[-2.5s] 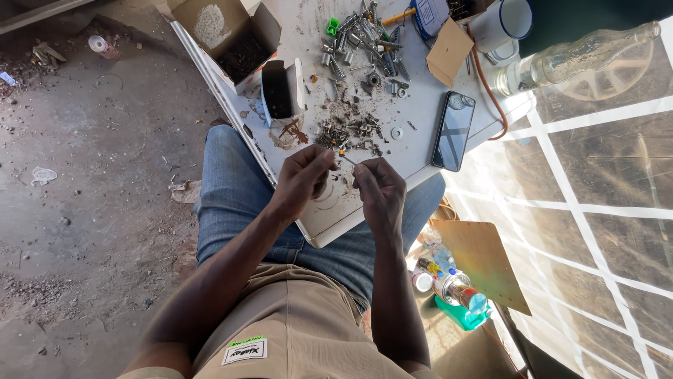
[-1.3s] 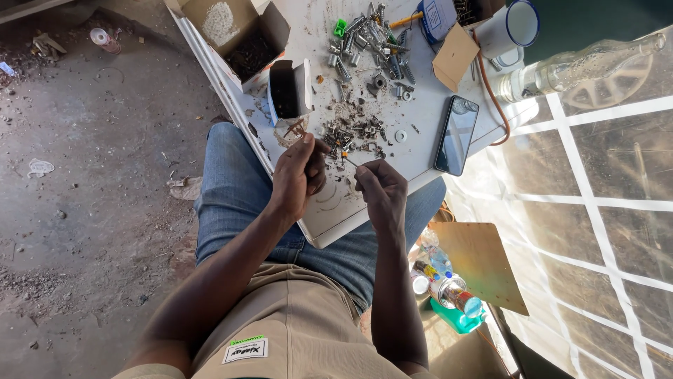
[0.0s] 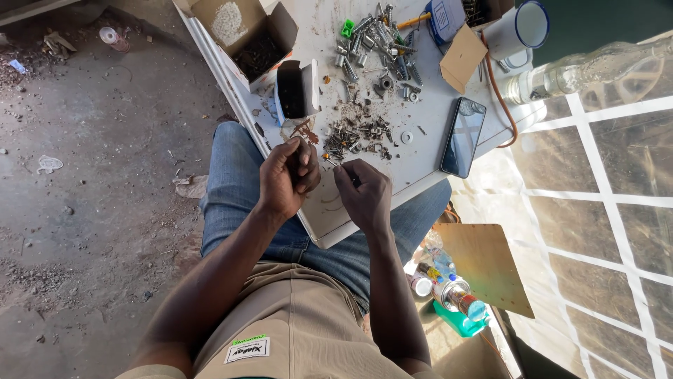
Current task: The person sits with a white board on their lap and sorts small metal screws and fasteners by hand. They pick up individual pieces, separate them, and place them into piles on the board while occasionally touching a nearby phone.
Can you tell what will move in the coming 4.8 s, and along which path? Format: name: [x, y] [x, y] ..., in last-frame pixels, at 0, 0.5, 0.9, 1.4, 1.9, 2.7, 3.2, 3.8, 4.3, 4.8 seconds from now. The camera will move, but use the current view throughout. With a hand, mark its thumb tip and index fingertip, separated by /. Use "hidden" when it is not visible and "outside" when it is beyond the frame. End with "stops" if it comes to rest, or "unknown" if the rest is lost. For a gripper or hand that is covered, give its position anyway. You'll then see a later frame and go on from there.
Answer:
thin metal pin with orange tip: [332, 162] [346, 162] [366, 146] [363, 118] [352, 138] [345, 143] [340, 146] [346, 145] [354, 126] [359, 103]
left hand: [298, 144]/[303, 162] [338, 145]/[347, 161] [329, 142]/[335, 167] [299, 140]/[298, 164] [294, 131]/[298, 164] [326, 132]/[337, 152] [306, 143]/[315, 155] [314, 126]/[336, 138] [313, 139]/[321, 154] [308, 132]/[319, 154]
right hand: [340, 168]/[338, 174] [355, 164]/[351, 173] [378, 156]/[368, 163] [372, 125]/[362, 131] [364, 145]/[357, 155] [359, 150]/[352, 160] [351, 151]/[346, 160] [358, 151]/[352, 161] [366, 136]/[356, 139] [369, 110]/[356, 113]

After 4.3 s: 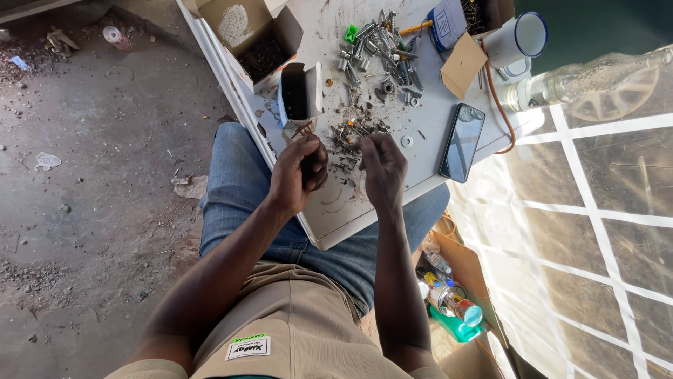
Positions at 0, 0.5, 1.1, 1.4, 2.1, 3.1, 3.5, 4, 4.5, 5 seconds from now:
thin metal pin with orange tip: [355, 130] [362, 108] [331, 125] [348, 116] [358, 132] [344, 147] [335, 146] [348, 146] [342, 150] [355, 148]
left hand: [315, 141]/[322, 156] [311, 135]/[321, 156] [311, 153]/[320, 156] [312, 155]/[320, 158] [313, 155]/[321, 158] [311, 153]/[318, 156] [311, 154]/[319, 156] [312, 152]/[320, 153] [326, 138]/[342, 148] [323, 139]/[333, 158]
right hand: [368, 139]/[357, 142] [370, 114]/[358, 116] [342, 126]/[332, 135] [360, 121]/[349, 130] [372, 135]/[359, 145] [355, 148]/[355, 157] [345, 148]/[346, 157] [359, 147]/[356, 155] [356, 151]/[349, 160] [370, 151]/[362, 157]

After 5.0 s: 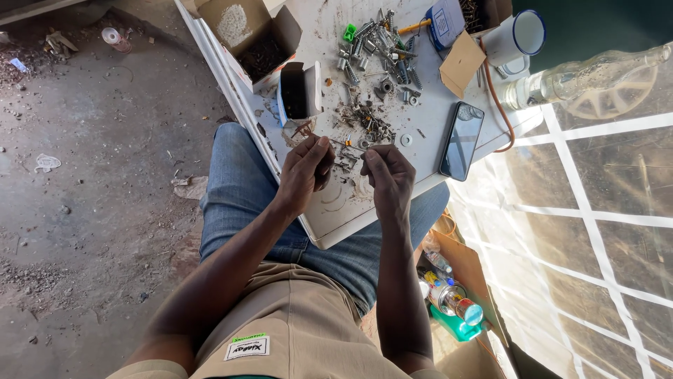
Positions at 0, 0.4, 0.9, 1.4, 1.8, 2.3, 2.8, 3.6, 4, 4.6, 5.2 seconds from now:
left hand: [323, 139]/[333, 158] [319, 139]/[329, 159] [325, 145]/[330, 163] [328, 146]/[333, 165] [329, 149]/[333, 166] [329, 148]/[333, 166] [329, 148]/[333, 165] [327, 148]/[332, 165] [327, 147]/[331, 164] [319, 156]/[325, 159] [308, 144]/[316, 161]
right hand: [370, 150]/[362, 156] [368, 145]/[374, 147] [471, 153]/[483, 147] [453, 146]/[498, 137] [453, 146]/[501, 139] [451, 147]/[503, 141] [454, 147]/[509, 133] [455, 148]/[508, 132] [455, 147]/[506, 133] [459, 143]/[495, 136] [358, 157]/[362, 154]

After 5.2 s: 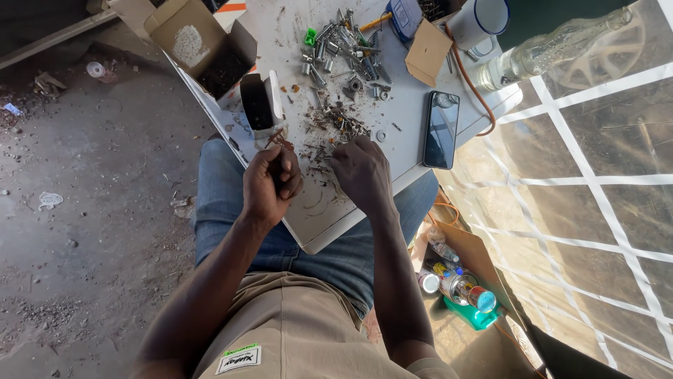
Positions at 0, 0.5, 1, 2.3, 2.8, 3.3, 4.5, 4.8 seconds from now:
thin metal pin with orange tip: [334, 151] [334, 151] [340, 140] [331, 155] [346, 151] [323, 160] [329, 147] [325, 147]
left hand: [279, 152]/[288, 168] [278, 150]/[287, 169] [278, 148]/[288, 168] [324, 154]/[326, 154] [318, 146]/[321, 142] [317, 149]/[324, 159] [279, 143]/[301, 155] [286, 144]/[304, 139]
right hand: [332, 159]/[335, 155] [352, 136]/[359, 135] [341, 144]/[344, 148] [336, 161]/[337, 167] [349, 158]/[349, 164] [324, 168]/[327, 171] [333, 149]/[334, 155] [328, 155]/[328, 160]

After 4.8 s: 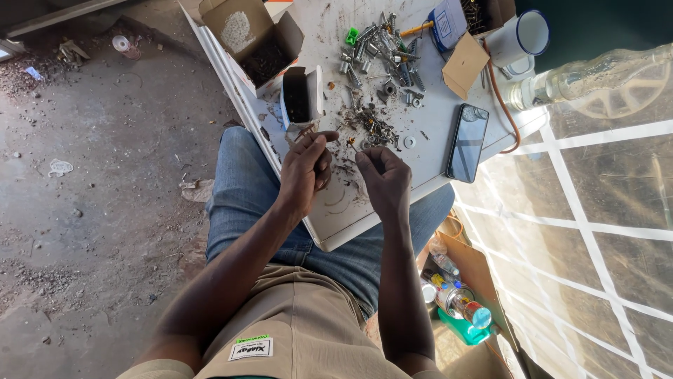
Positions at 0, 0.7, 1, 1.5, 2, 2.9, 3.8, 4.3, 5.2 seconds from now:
thin metal pin with orange tip: [353, 146] [346, 132] [348, 128] [344, 146] [357, 145] [365, 151] [363, 163] [346, 117] [355, 154]
left hand: [321, 139]/[338, 135] [320, 152]/[324, 161] [315, 148]/[328, 158] [342, 144]/[345, 150] [326, 151]/[337, 157] [347, 152]/[355, 154] [340, 146]/[350, 143] [332, 148]/[341, 159] [343, 146]/[348, 157]
right hand: [360, 154]/[359, 159] [355, 134]/[353, 138] [356, 135]/[355, 139] [354, 151]/[352, 157] [365, 151]/[362, 158] [379, 154]/[373, 159] [378, 161]/[373, 166] [356, 116]/[357, 117] [367, 157]/[367, 163]

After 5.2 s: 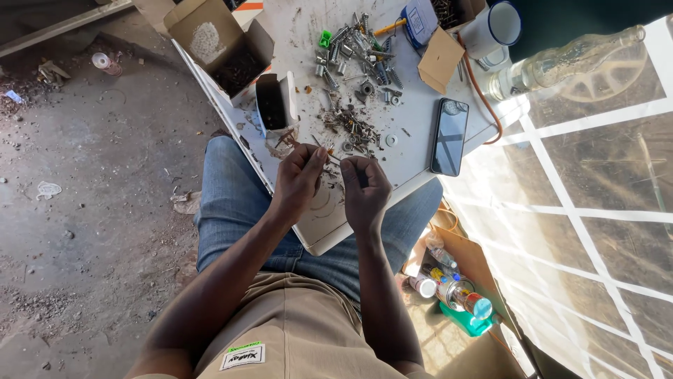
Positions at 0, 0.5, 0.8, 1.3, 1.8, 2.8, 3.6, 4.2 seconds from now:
thin metal pin with orange tip: [334, 157] [364, 123] [346, 122] [355, 124] [354, 124] [353, 129] [345, 135] [330, 155]
left hand: [322, 150]/[329, 161] [306, 156]/[314, 168] [309, 155]/[316, 166] [308, 155]/[314, 167] [307, 153]/[315, 164] [300, 156]/[309, 159] [301, 150]/[317, 151] [317, 147]/[327, 160]
right hand: [346, 160]/[347, 165] [374, 123]/[372, 128] [357, 119]/[356, 126] [363, 121]/[365, 127] [361, 122]/[361, 129] [363, 128]/[366, 133] [355, 134]/[357, 139] [337, 151]/[339, 157]

